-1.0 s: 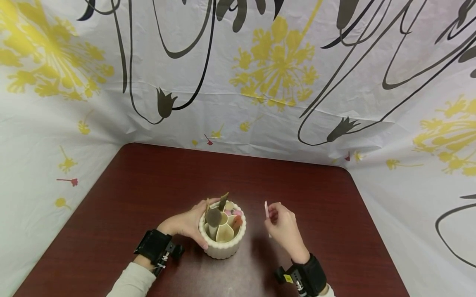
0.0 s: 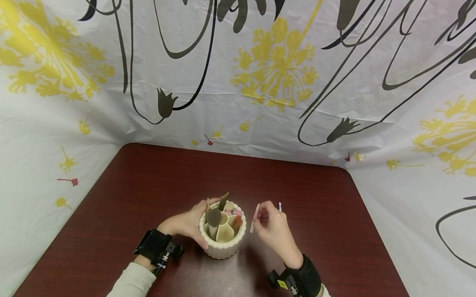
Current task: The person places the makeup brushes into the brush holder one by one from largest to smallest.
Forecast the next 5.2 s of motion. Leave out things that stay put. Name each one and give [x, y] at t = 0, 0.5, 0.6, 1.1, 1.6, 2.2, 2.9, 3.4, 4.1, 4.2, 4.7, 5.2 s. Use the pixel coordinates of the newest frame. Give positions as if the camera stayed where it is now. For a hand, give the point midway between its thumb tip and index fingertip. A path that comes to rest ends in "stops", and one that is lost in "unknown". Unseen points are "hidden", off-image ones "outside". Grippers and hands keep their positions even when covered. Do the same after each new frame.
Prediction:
short pale pink makeup brush: [255, 218] [251, 217] [248, 217] [243, 222] [241, 225] hidden hidden hidden hidden hidden hidden hidden
thin white and lavender makeup brush: [280, 208] [280, 208] [280, 208] [280, 208] [280, 208] [280, 208] [280, 208] [280, 223] [280, 220] [280, 219] [277, 223] [275, 228]
right hand: [259, 217] [255, 218] [253, 219] [248, 224] [245, 226] [249, 224] [284, 218] [283, 223] [283, 219] [281, 218] [275, 215] [272, 214]

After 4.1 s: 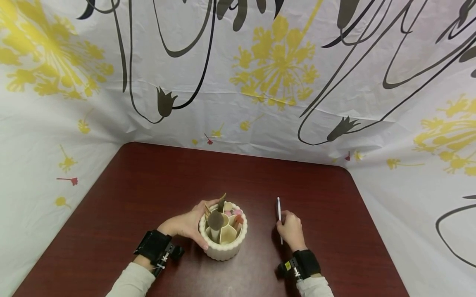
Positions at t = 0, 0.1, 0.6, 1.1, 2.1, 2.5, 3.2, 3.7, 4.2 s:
thin white and lavender makeup brush: [280, 220] [279, 219] [275, 223] [272, 227] hidden hidden [252, 230] [244, 230] [237, 243]
right hand: [283, 219] [281, 218] [275, 214] [272, 214] [263, 213] [261, 213] [255, 217] [249, 221] [247, 225]

